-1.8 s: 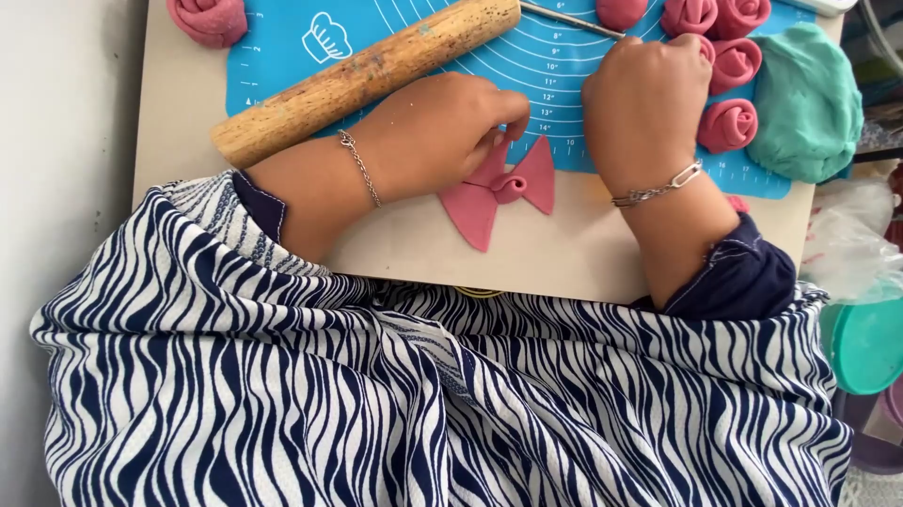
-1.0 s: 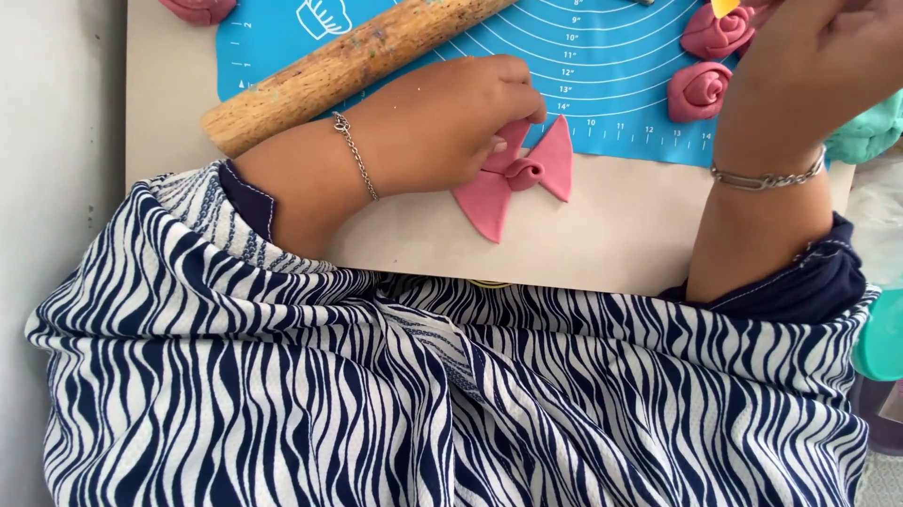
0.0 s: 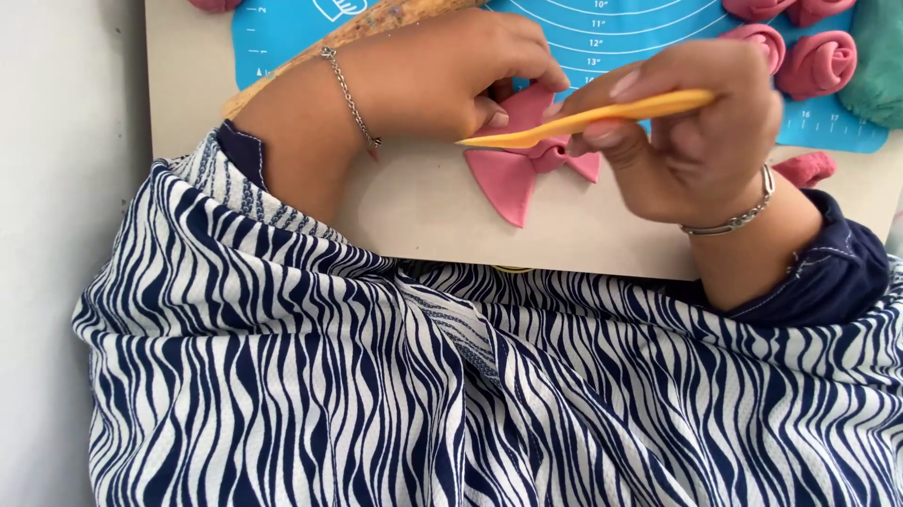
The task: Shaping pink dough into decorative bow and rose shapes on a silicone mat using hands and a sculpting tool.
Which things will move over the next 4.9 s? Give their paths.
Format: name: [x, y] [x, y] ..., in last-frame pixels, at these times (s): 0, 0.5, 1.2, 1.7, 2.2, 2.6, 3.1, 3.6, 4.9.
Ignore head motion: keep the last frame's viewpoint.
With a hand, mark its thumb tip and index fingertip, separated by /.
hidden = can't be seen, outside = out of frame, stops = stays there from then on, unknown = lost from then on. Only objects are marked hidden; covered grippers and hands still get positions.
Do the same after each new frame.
yellow plastic scraper: [586, 120] [574, 142] [558, 161] [527, 162] [662, 146] [709, 140] [726, 156] stops
pink three-petal dough flower: [547, 154] [539, 157] [538, 158] [516, 165] [566, 146] [573, 140] stops
left hand: [494, 114]/[553, 104] [497, 104]/[543, 113] [497, 102]/[521, 112] [519, 119]/[520, 114] [515, 101]/[594, 79] [567, 105]/[644, 55] [536, 71]/[614, 62] [552, 122]/[599, 63] [583, 171]/[544, 111]
right hand: [603, 120]/[647, 84] [563, 138]/[586, 109] [558, 148]/[577, 120] [519, 148]/[527, 132] unknown

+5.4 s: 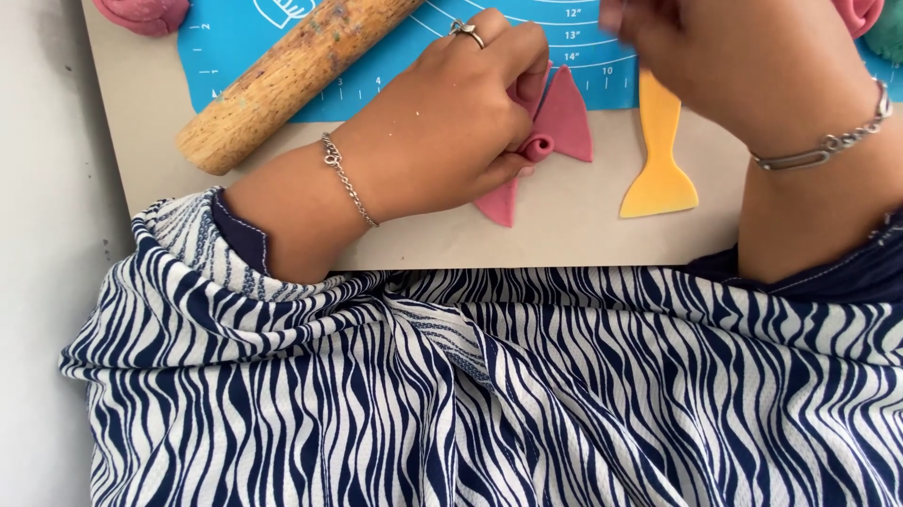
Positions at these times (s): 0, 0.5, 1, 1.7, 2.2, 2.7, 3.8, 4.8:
thin metal rod: hidden hidden hidden [648, 63] [536, 48] [572, 39] [564, 158] [568, 144]
pink three-petal dough flower: [538, 146] [526, 145] [527, 130] [526, 137] [530, 140] [527, 140] [534, 143] [528, 138]
left hand: [545, 148]/[495, 141] [522, 125]/[513, 125] [509, 129]/[530, 123] [507, 102]/[498, 77] [512, 103]/[500, 67] [521, 81]/[523, 72] [522, 92]/[530, 94] [511, 115]/[564, 95]

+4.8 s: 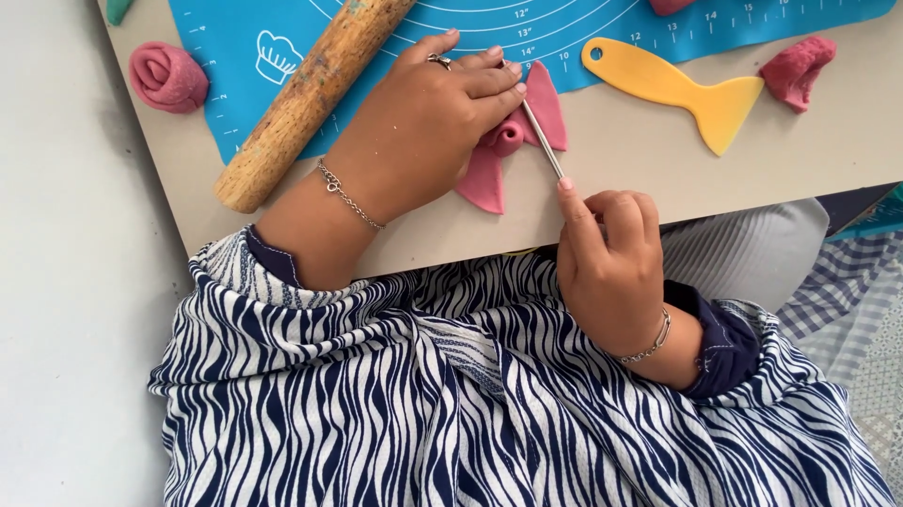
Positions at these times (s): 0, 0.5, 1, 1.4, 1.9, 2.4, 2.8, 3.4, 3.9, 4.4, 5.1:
thin metal rod: [539, 134] [550, 129] [548, 115] [555, 110] [567, 108] [585, 101] [504, 114] [488, 128] [480, 99] [472, 101] [453, 52]
left hand: [484, 117]/[529, 91] [509, 113]/[542, 76] [494, 110]/[545, 73] [515, 109]/[555, 60] [515, 110]/[571, 50] [521, 74]/[574, 32] [418, 159]/[448, 104] [481, 198]/[451, 152] [518, 169]/[432, 117] [524, 173]/[435, 128] [516, 105]/[396, 64]
right hand: [585, 211]/[564, 180] [588, 217]/[570, 182] [589, 220]/[571, 181] [591, 217]/[581, 176] [597, 217]/[595, 168] [645, 194]/[629, 151] [614, 57]/[569, 71] [573, 89]/[539, 89] [575, 101]/[519, 44] [574, 100]/[519, 66] [546, 28]/outside

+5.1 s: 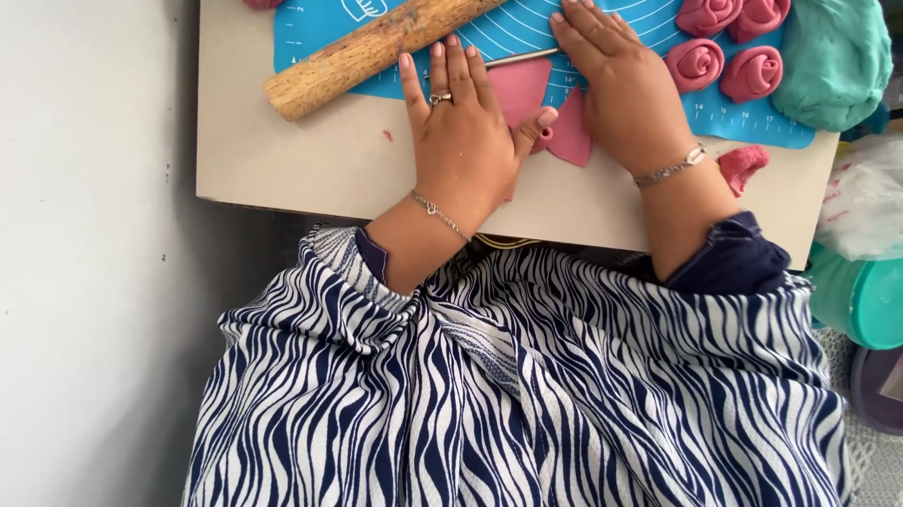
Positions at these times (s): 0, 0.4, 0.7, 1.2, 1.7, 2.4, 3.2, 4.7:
thin metal rod: [516, 58] [520, 94] [520, 161] [526, 146] [519, 151] [516, 157] [504, 160] [471, 172]
left hand: [555, 115]/[468, 49] [511, 159]/[469, 84] [506, 194]/[477, 123] [530, 188]/[522, 111] [511, 191]/[510, 123] [514, 196]/[509, 121] [519, 204]/[496, 120] [467, 223]/[455, 148]
right hand: [589, 69]/[553, 20] [617, 92]/[600, 99] [587, 193]/[568, 180] [577, 206]/[560, 165] [565, 216]/[547, 180] [538, 227]/[543, 179] [514, 245]/[525, 192] [511, 259]/[487, 226]

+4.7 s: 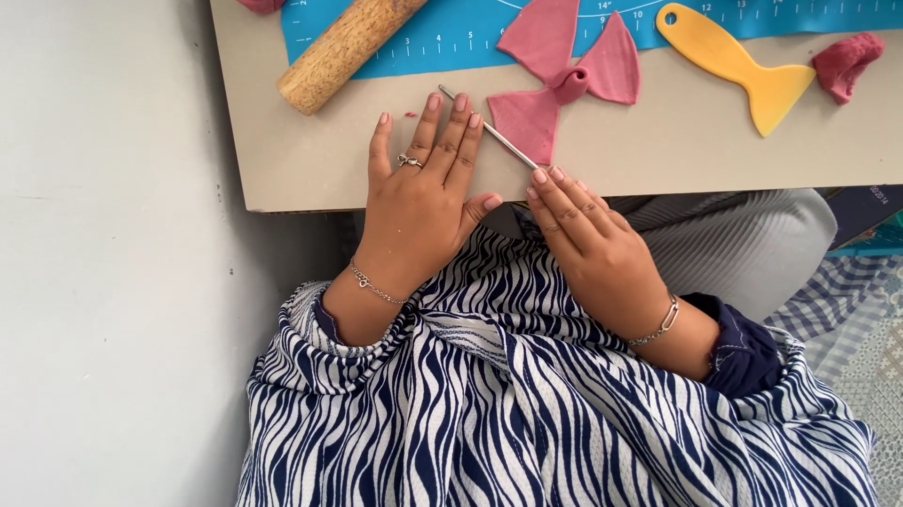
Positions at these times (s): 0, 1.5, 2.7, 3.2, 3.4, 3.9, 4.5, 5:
thin metal rod: [501, 138] [537, 123] [574, 90] [695, 9] outside [638, 60] stops
pink three-petal dough flower: [571, 83] [571, 83] [571, 83] [571, 83] [571, 83] [588, 83] [590, 95] [585, 95]
left hand: [503, 194]/[480, 116] [550, 184]/[538, 98] [524, 213]/[515, 135] [558, 169]/[541, 109] [552, 181]/[544, 125] [547, 190]/[542, 157] [641, 27]/[646, 14] [651, 23]/[659, 19]
right hand: [558, 226]/[527, 194] [579, 213]/[563, 162] [646, 203]/[621, 164] [694, 99]/[692, 76] [640, 78]/[658, 61] [650, 67]/[647, 71] [647, 94]/[648, 74] [645, 93]/[638, 67]

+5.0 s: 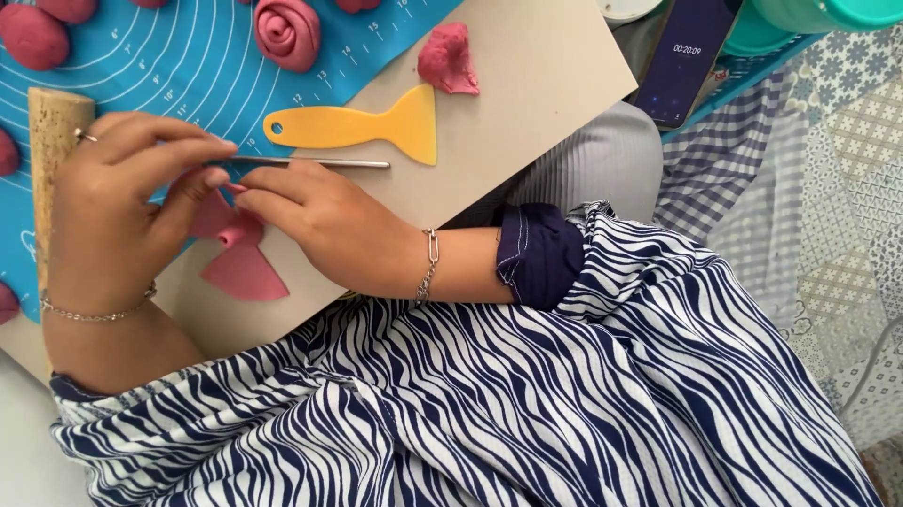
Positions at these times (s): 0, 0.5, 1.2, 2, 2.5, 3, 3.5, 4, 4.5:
pink three-petal dough flower: [237, 231] [232, 239] [225, 229] [218, 236] [226, 233] [207, 245] [213, 243] [220, 233] [218, 231]
left hand: [218, 159]/[228, 145] [222, 192]/[242, 181] [208, 198]/[239, 187] [245, 255]/[228, 190] [252, 238]/[231, 208] [199, 210]/[207, 195] [231, 251]/[213, 227] [225, 228]/[212, 212] [199, 206]/[198, 219]
right hand: [265, 212]/[239, 199] [263, 216]/[240, 196] [238, 221]/[230, 217] [229, 227]/[214, 192] [231, 227]/[224, 212] [226, 228]/[219, 223] [227, 245]/[216, 223] [236, 244]/[212, 219] [230, 247]/[225, 238]

